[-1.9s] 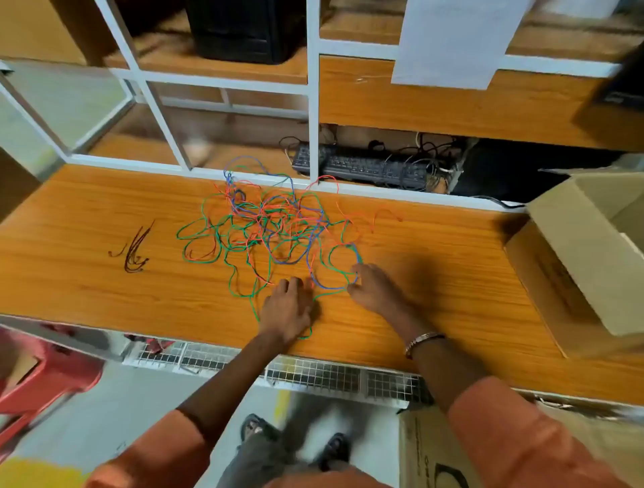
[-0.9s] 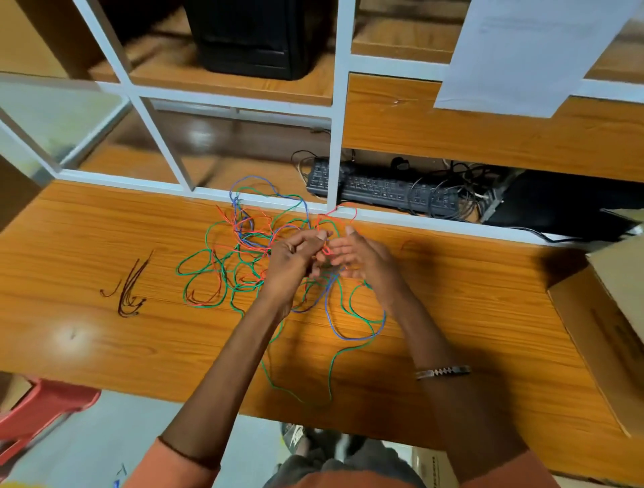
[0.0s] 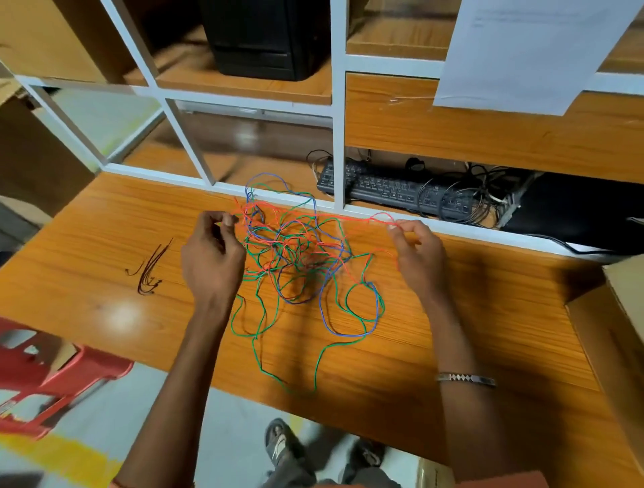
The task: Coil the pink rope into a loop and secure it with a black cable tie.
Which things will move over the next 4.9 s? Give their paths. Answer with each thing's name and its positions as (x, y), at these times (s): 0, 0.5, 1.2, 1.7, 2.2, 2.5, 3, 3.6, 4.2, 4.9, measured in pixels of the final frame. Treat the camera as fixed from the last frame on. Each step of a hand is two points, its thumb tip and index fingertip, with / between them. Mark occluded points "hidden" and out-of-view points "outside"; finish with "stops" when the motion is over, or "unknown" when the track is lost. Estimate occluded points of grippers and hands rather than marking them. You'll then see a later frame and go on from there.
pink rope: (302, 239) (284, 239) (300, 248) (306, 245) (316, 225) (319, 227) (312, 225) (297, 221) (315, 225) (345, 245)
left hand: (224, 221)/(230, 222) (255, 231)/(261, 243) (280, 236)/(275, 234) (284, 210)/(282, 216) (328, 239)/(320, 254) (307, 215)/(297, 235) (286, 217)/(278, 208) (287, 156)/(285, 146) (235, 150)/(227, 140) (343, 227)/(345, 216)
right hand: (391, 227)/(391, 233) (369, 198)/(359, 211) (365, 266)/(360, 257) (396, 264)/(384, 261) (334, 218)/(332, 215) (345, 209)/(342, 213) (389, 202)/(384, 187) (284, 236)/(280, 241) (347, 201)/(340, 203) (419, 243)/(429, 241)

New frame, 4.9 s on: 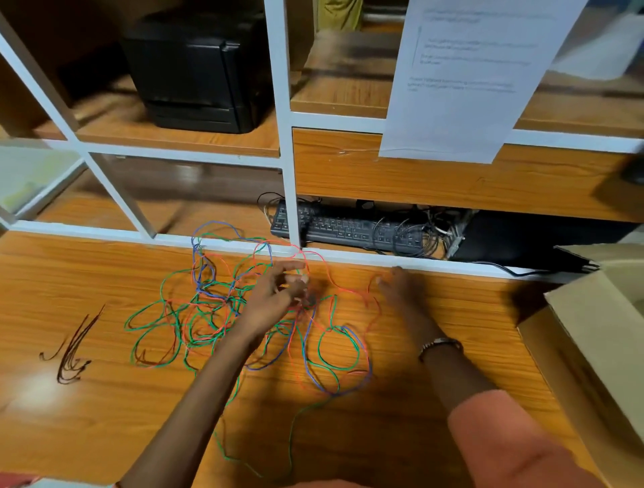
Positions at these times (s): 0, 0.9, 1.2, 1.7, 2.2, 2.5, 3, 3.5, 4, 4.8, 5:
pink rope: (307, 297) (314, 293) (307, 292) (292, 298) (288, 296) (281, 296) (281, 304) (292, 284) (311, 275) (351, 265) (344, 264)
left hand: (305, 282)/(305, 269) (311, 243)/(321, 257) (299, 246)/(304, 253) (290, 275)/(295, 271) (306, 262)/(293, 290) (292, 218)/(295, 240) (290, 225)/(289, 253) (347, 268)/(345, 290) (326, 277)/(306, 262) (338, 273)/(322, 296) (339, 261)/(337, 271)
right hand: (380, 283)/(389, 280) (341, 216)/(328, 235) (330, 230)/(324, 243) (346, 213)/(343, 213) (350, 230)/(337, 223) (301, 264)/(286, 277) (309, 231)/(320, 260) (365, 230)/(366, 207) (317, 253)/(326, 282) (431, 199)/(417, 183) (374, 234)/(374, 225)

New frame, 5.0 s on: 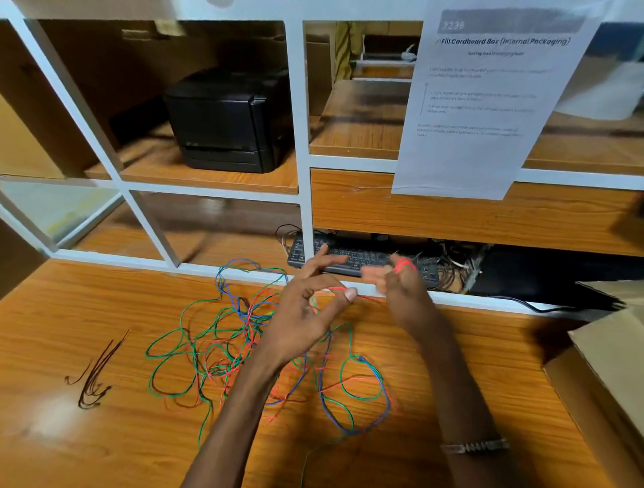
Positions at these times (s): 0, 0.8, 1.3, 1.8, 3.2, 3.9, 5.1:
pink rope: (357, 297) (339, 284) (365, 300) (345, 314) (388, 270) (346, 337) (342, 323)
left hand: (352, 294)/(350, 304) (317, 285)/(319, 312) (357, 299)/(341, 298) (290, 274)/(275, 296) (323, 280)/(311, 305) (338, 327)/(324, 280) (328, 301)/(325, 289)
right hand: (387, 267)/(388, 259) (396, 222)/(360, 205) (365, 274)/(362, 269) (359, 274)/(359, 342) (428, 233)/(398, 223) (325, 301)/(338, 355) (321, 295)/(332, 341)

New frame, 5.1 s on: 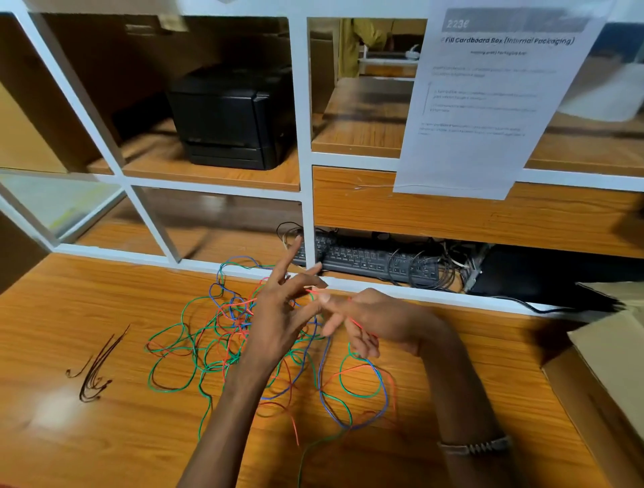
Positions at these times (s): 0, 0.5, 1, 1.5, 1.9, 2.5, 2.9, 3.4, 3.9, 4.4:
pink rope: (342, 320) (341, 308) (324, 296) (336, 319) (381, 272) (378, 315) (390, 277) (393, 259) (404, 272) (355, 289)
left hand: (328, 298)/(325, 286) (320, 301)/(328, 307) (291, 273)/(294, 275) (324, 306)/(327, 302) (327, 314)/(331, 310) (255, 267)/(257, 265) (284, 294)/(284, 259) (355, 281)/(371, 295) (342, 264)/(339, 293) (325, 263)/(323, 279)
right hand: (321, 292)/(332, 338) (368, 269)/(359, 298) (412, 259)/(397, 268) (385, 263)/(369, 281) (420, 236)/(399, 236) (425, 292)/(412, 289) (382, 258)/(368, 257) (421, 230)/(403, 223) (398, 235)/(375, 260) (360, 251)/(326, 294)

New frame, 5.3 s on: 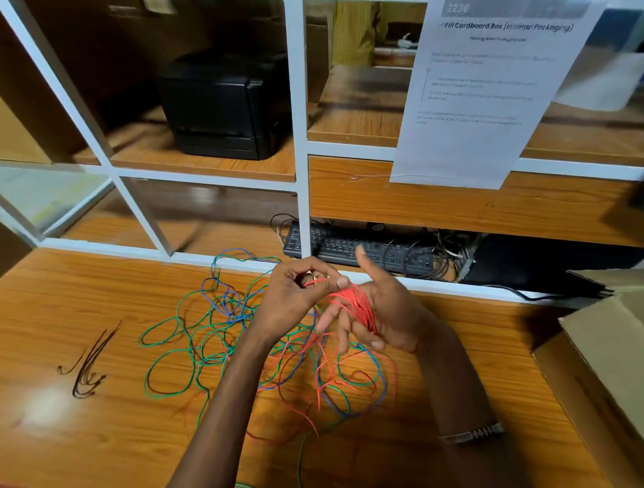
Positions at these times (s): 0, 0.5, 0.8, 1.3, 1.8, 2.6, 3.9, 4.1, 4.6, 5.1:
pink rope: (352, 304) (406, 251) (423, 250) (358, 296) (422, 252) (370, 265) (363, 268) (374, 255) (349, 316) (353, 299)
left hand: (342, 283)/(338, 283) (344, 280)/(347, 290) (351, 288)/(341, 295) (335, 267)/(334, 278) (336, 279)/(304, 307) (326, 264)/(319, 297) (329, 265)/(334, 289) (356, 295)/(358, 322) (341, 294)/(325, 292) (325, 272)/(327, 275)
right hand: (355, 248)/(319, 329) (430, 217)/(386, 210) (390, 232)/(383, 237) (357, 247)/(315, 315) (420, 227)/(406, 220) (391, 227)/(331, 245) (369, 240)/(318, 255) (397, 219)/(348, 224) (330, 278)/(327, 332) (357, 273)/(349, 308)

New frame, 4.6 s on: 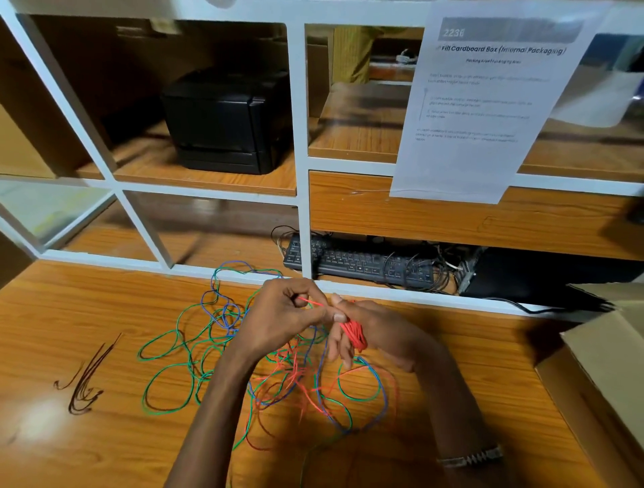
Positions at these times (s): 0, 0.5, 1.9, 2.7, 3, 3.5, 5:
pink rope: (350, 332) (354, 316) (356, 322) (391, 277) (356, 306) (341, 328) (313, 359)
left hand: (342, 310)/(326, 308) (326, 288)/(328, 291) (329, 273)/(314, 282) (364, 309)/(362, 311) (355, 311)/(351, 301) (342, 318)/(351, 300) (301, 347)/(306, 331)
right hand: (331, 294)/(328, 348) (358, 290)/(350, 326) (335, 306)/(340, 346) (408, 239)/(371, 244) (359, 253)/(315, 301) (339, 267)/(299, 332) (315, 343)/(311, 329)

